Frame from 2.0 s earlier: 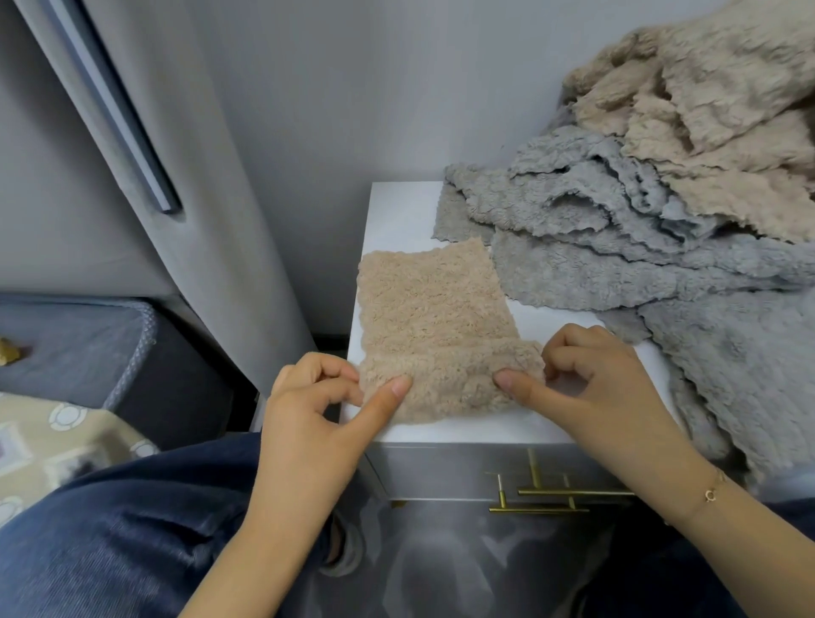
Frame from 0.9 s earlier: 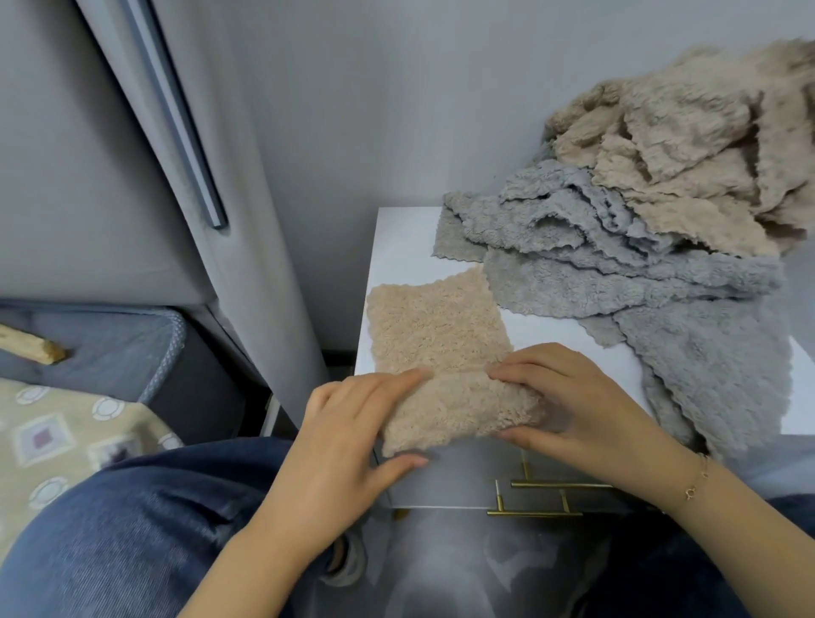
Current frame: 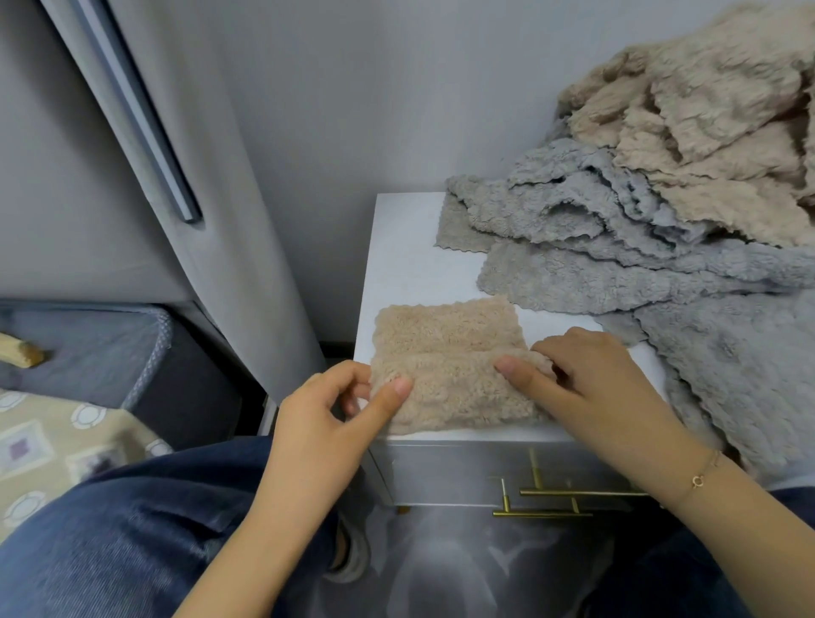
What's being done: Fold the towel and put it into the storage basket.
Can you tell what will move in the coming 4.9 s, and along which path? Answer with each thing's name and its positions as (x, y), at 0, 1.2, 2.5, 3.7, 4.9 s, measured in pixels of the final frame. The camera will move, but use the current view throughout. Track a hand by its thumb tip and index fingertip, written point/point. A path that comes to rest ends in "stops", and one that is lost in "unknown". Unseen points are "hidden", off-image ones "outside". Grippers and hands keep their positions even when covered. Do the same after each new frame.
beige textured towel: (453, 367) (457, 391) (445, 348) outside outside
left hand: (409, 380)/(384, 413) (438, 456)/(425, 390) (414, 367)/(400, 341) outside outside
right hand: (500, 360)/(564, 395) (489, 421)/(478, 369) (474, 300)/(485, 325) outside outside

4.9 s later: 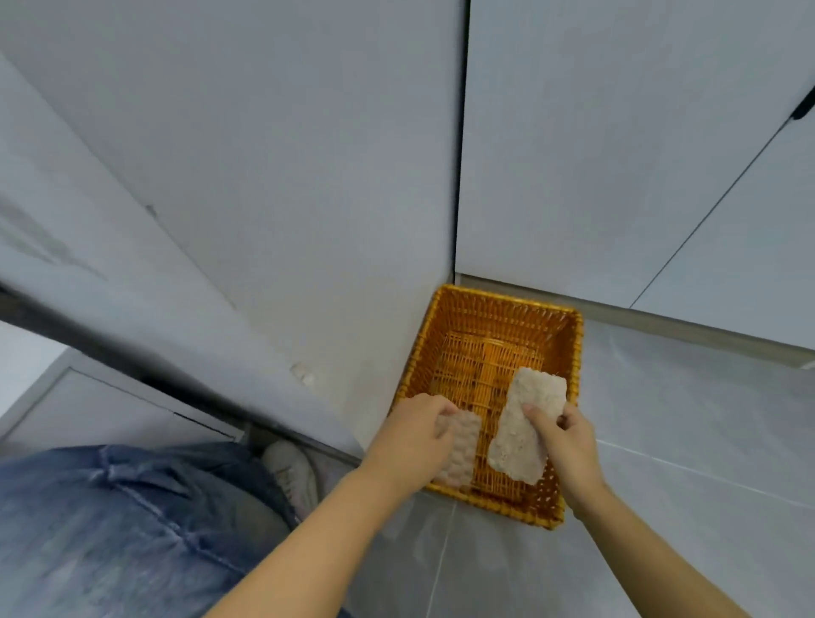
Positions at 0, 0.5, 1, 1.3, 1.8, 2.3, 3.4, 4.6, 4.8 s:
beige textured towel: (526, 424) (503, 447) (497, 457) (494, 460) (488, 454) (493, 460) (493, 460) hidden hidden
left hand: (447, 422)/(461, 405) (430, 453)/(434, 428) (426, 475)/(426, 459) (429, 474)/(427, 462) (431, 473)/(432, 462) (422, 463)/(425, 462) (448, 433)/(457, 410) outside outside
right hand: (525, 405)/(528, 397) (499, 429)/(504, 427) (492, 439)/(520, 429) (497, 451)/(513, 430) (478, 436)/(493, 400) (450, 423)/(450, 405) (504, 407)/(488, 395) outside outside

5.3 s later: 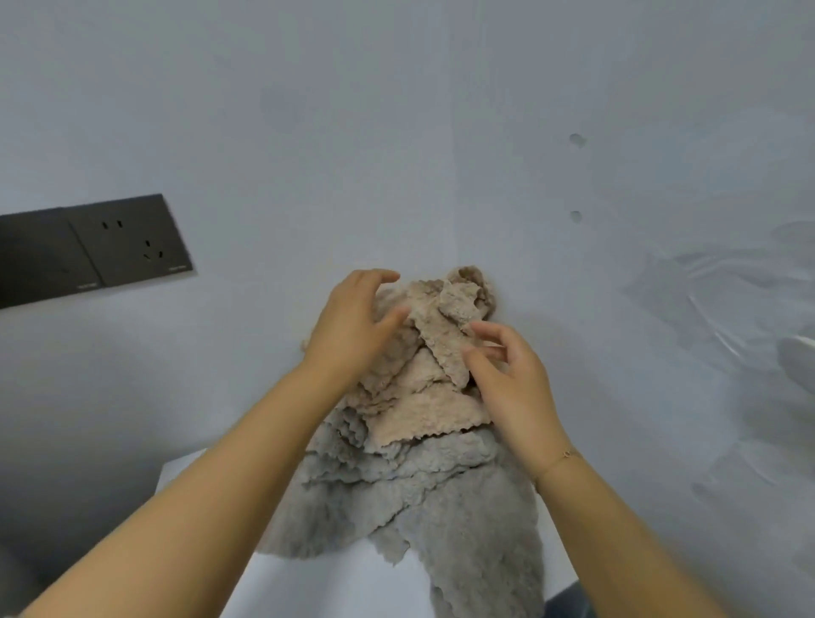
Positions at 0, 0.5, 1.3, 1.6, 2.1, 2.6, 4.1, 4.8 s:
beige textured towel: (410, 329) (416, 342) (292, 459) (289, 487) (291, 511) (277, 511) outside outside
left hand: (408, 302)/(397, 272) (396, 352)/(404, 335) (131, 542)/(170, 524) (159, 503)/(184, 489) (174, 555)/(189, 543) (93, 578)/(109, 572) outside outside
right hand: (467, 342)/(467, 319) (441, 363)/(444, 312) (352, 417)/(339, 402) (310, 478)/(301, 476) (304, 533)/(304, 491) (372, 485)/(347, 466) outside outside

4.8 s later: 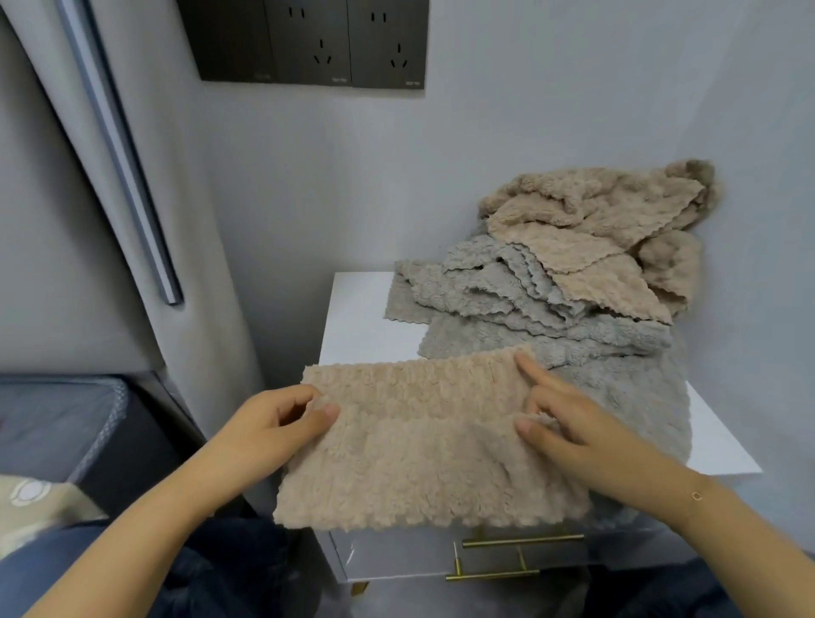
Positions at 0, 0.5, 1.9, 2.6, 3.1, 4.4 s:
beige textured towel: (427, 443) (423, 426) (423, 412) (418, 359) (377, 379) (378, 389)
left hand: (344, 401)/(340, 430) (313, 366)/(311, 392) (299, 351)/(305, 345) (316, 416)/(315, 405) (308, 415)/(299, 413) (335, 451)/(325, 407)
right hand: (513, 426)/(539, 439) (509, 363)/(521, 380) (533, 359)/(534, 334) (438, 233)/(442, 234) (350, 282)/(356, 280) (452, 455)/(431, 456)

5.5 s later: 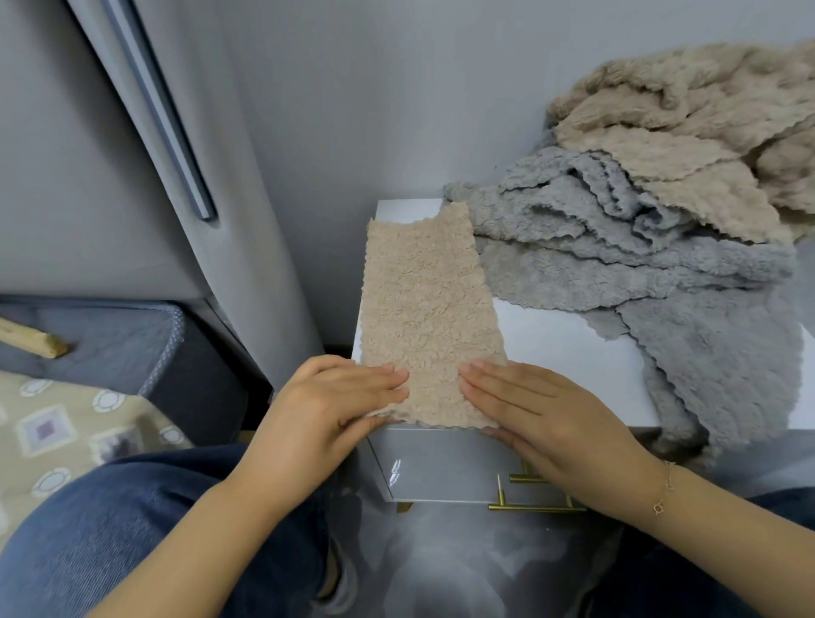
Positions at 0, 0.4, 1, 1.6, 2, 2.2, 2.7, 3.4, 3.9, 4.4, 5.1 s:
beige textured towel: (429, 321) (424, 310) (420, 302) (424, 301) (423, 305) (425, 314) (420, 303) (422, 300) (418, 298) (422, 321) (417, 315)
left hand: (394, 411)/(409, 389) (393, 369)/(380, 379) (392, 340)/(357, 353) (408, 388)/(408, 330) (418, 383)/(408, 349) (411, 412)/(405, 369) (385, 335)/(359, 369) (381, 320)/(386, 308) (400, 352)/(398, 310) (403, 337)/(388, 352) (378, 307)/(353, 340)
right hand: (484, 414)/(462, 380) (478, 366)/(475, 378) (462, 334)/(487, 333) (469, 379)/(471, 332) (478, 365)/(472, 340) (482, 363)/(486, 362) (466, 319)/(509, 340) (463, 306)/(463, 280) (446, 346)/(438, 303) (469, 341)/(466, 327) (442, 288)/(506, 309)

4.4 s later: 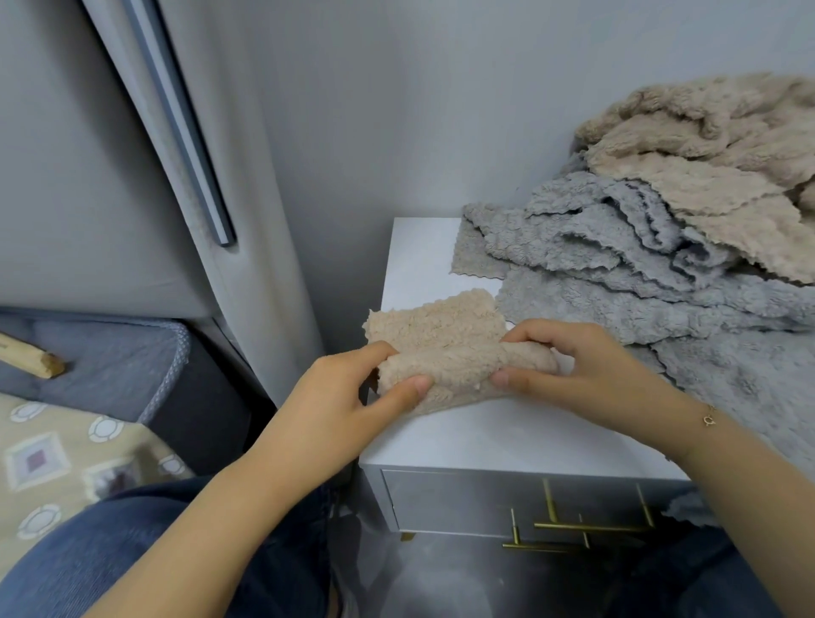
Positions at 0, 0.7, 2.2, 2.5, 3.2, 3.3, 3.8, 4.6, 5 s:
beige textured towel: (450, 357) (442, 347) (425, 340) (431, 343) (451, 324) (455, 325) (505, 325) outside hidden
left hand: (431, 377)/(411, 388) (400, 338)/(370, 370) (402, 338)/(378, 333) (402, 355)/(384, 328) (432, 362)/(418, 317) (443, 362)/(426, 320) (526, 385)/(506, 320) outside outside
right hand: (501, 382)/(495, 364) (469, 320)/(537, 345) (432, 296)/(444, 315) (436, 307)/(438, 325) (513, 326)/(502, 349) (497, 331)/(484, 351) (514, 290)/(489, 294) outside unknown

